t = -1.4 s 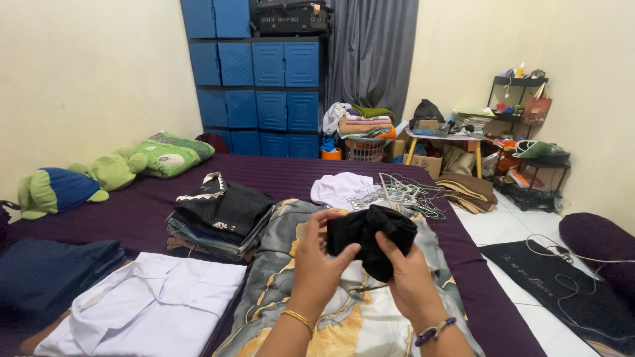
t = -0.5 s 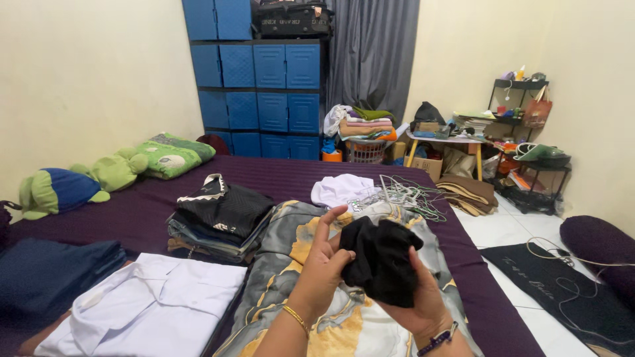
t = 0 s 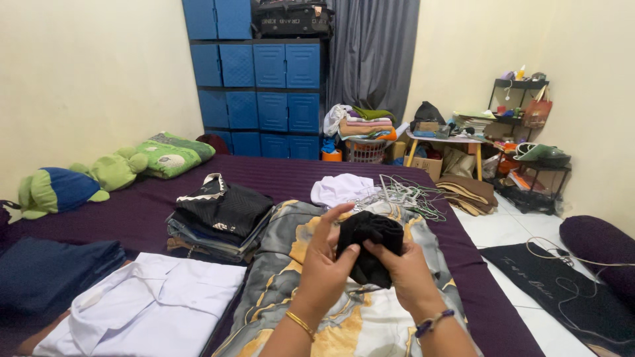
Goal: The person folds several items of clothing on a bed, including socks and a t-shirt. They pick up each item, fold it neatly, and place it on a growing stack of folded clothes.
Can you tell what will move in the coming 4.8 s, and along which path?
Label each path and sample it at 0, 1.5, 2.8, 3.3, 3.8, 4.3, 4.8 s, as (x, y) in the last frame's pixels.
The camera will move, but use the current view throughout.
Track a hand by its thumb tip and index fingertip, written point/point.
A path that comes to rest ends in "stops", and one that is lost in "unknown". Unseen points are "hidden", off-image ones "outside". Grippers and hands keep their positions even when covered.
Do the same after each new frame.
bundled pair of black socks: (370, 244) (345, 252) (154, 264) (125, 235) (133, 229) stops
left hand: (357, 248)/(349, 204) (364, 275)/(327, 230) (154, 265)/(154, 260) (132, 240)/(113, 245) (166, 258)/(156, 255) (350, 236)/(348, 228) (559, 335)/(555, 325)
right hand: (372, 244)/(368, 236) (361, 260)/(351, 259) (266, 277)/(259, 270) unknown

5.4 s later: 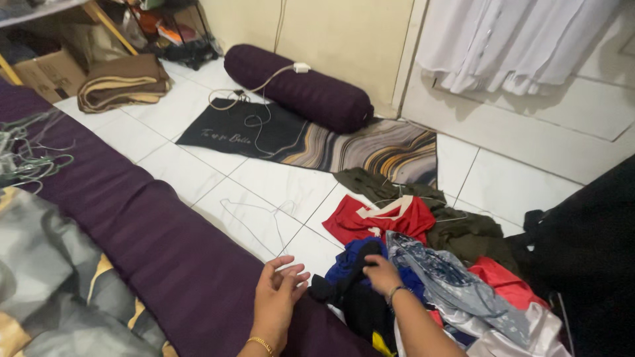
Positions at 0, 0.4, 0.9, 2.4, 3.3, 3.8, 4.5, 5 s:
black sock: (323, 290) (323, 290) (323, 290) outside outside outside outside outside
black sock: (355, 270) (363, 257) (248, 234) hidden hidden hidden hidden hidden
left hand: (293, 272)/(292, 259) (295, 252)/(294, 245) (257, 244)/(259, 239) outside unknown
right hand: (363, 270)/(365, 259) (359, 255)/(362, 247) (323, 247)/(318, 244) outside outside outside unknown

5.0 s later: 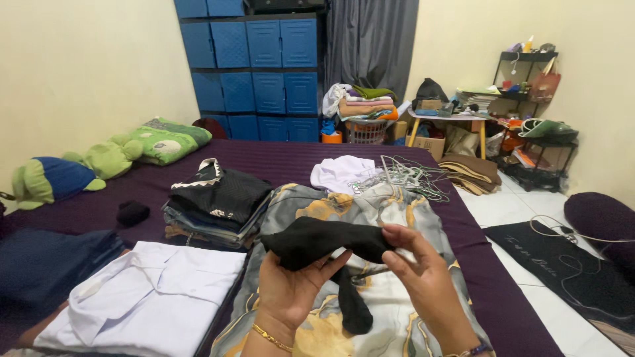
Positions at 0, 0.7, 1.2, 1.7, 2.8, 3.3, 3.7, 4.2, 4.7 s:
black sock: (322, 241) (323, 255) (331, 249) (355, 268) (356, 275) (352, 277) (356, 281) (356, 283) (352, 278)
left hand: (285, 238)/(314, 226) (246, 249)/(276, 237) (313, 248)/(331, 243) (319, 256)/(336, 254) (338, 258)/(332, 254) (346, 276)/(335, 269) (338, 291)/(337, 274) (348, 280)/(344, 275) (343, 280)/(345, 272)
right hand: (377, 262)/(381, 232) (408, 258)/(400, 248) (357, 267)/(364, 242) (390, 254)/(374, 256) (374, 271)/(363, 265) (364, 275)/(364, 268) (364, 282)/(369, 278) (371, 283)/(365, 274) (362, 286)/(369, 272)

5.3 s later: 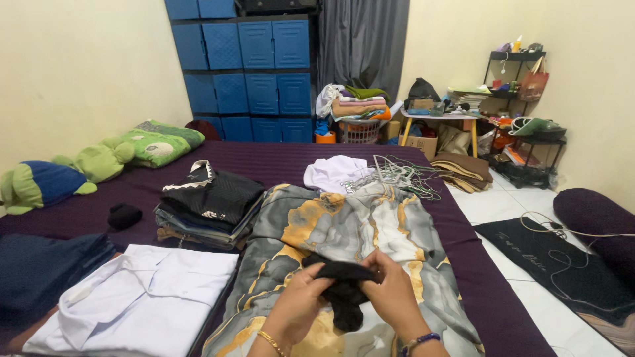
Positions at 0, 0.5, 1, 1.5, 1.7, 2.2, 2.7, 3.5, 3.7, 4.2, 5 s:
black sock: (345, 277) (338, 282) (346, 277) (324, 262) (299, 269) (320, 276) hidden hidden hidden (332, 330) (332, 330)
black sock: (347, 315) (347, 315) (347, 315) (347, 315) (347, 315) (386, 261) (340, 274) (350, 286) (346, 277) (345, 268) (343, 286)
left hand: (333, 275)/(341, 270) (330, 262)/(338, 262) (331, 259)/(326, 260) (256, 250)/(258, 254) (277, 264)/(270, 256) (319, 291)/(315, 261) (322, 251)/(341, 245) (366, 266)/(358, 263) (356, 237)/(354, 236) (314, 240)/(325, 240) (327, 274)/(327, 261)
right hand: (359, 282)/(359, 272) (367, 272)/(342, 270) (369, 267)/(350, 264) (398, 252)/(399, 245) (366, 276)/(371, 260) (418, 243)/(400, 233) (364, 298)/(358, 256) (368, 252)/(367, 235) (368, 226)/(364, 222) (389, 250)/(375, 246) (356, 279)/(361, 274)

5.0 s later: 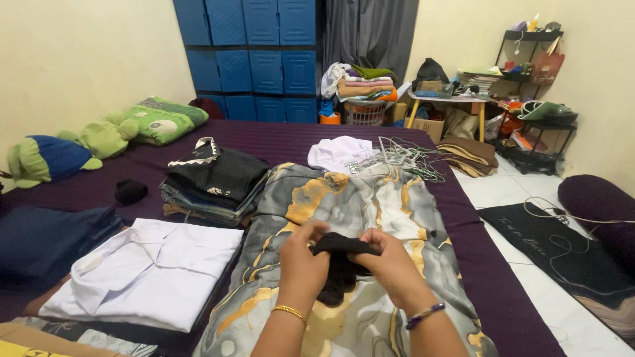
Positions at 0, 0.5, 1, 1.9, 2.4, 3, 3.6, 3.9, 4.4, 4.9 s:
black sock: (343, 252) (339, 253) (350, 252) (348, 254) (357, 252) (341, 229) (347, 253) (350, 261) (371, 290) (387, 272)
left hand: (327, 248)/(326, 235) (321, 251)/(319, 236) (337, 257)/(335, 244) (338, 251)/(340, 248) (327, 237)/(334, 234) (252, 217)/(258, 220) (268, 225)/(272, 240) (283, 229)/(288, 245) (313, 260)/(311, 264) (321, 252)/(318, 257)
right hand: (355, 254)/(359, 249) (351, 254)/(356, 246) (361, 249)/(368, 244) (354, 260)/(347, 244) (368, 267)/(345, 244) (417, 228)/(408, 231) (427, 234)/(422, 235) (416, 245)/(411, 232) (420, 280)/(423, 264) (444, 250)/(444, 251)

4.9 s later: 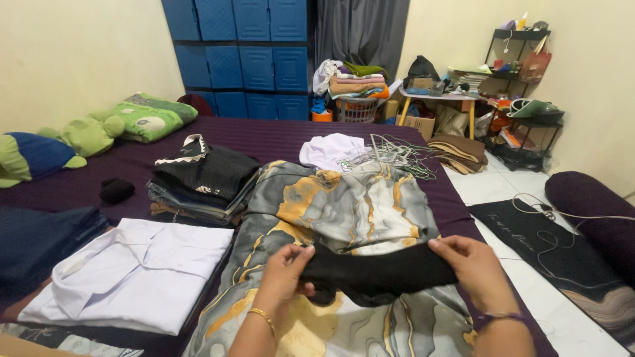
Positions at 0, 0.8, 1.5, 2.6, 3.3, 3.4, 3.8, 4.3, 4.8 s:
black sock: (322, 294) (322, 294) (316, 238) (363, 245) (366, 290) (367, 289) (355, 292) (355, 247) (366, 269)
black sock: (377, 273) (364, 299) (367, 303) (367, 303) (367, 303) (367, 303) (362, 302) (354, 250) (363, 279)
left hand: (310, 253)/(308, 258) (326, 266)/(315, 265) (285, 216)/(306, 215) (294, 238)/(301, 238) (323, 291)/(320, 290) (322, 297)/(318, 288) (321, 292)/(313, 284) (302, 227)/(312, 226) (352, 247)/(352, 239)
right hand: (434, 249)/(434, 249) (399, 280)/(400, 272) (356, 248)/(358, 226) (424, 225)/(416, 226) (419, 274)/(423, 276) (419, 276)/(425, 274) (366, 286)/(372, 273) (350, 259)/(354, 247) (398, 233)/(375, 236)

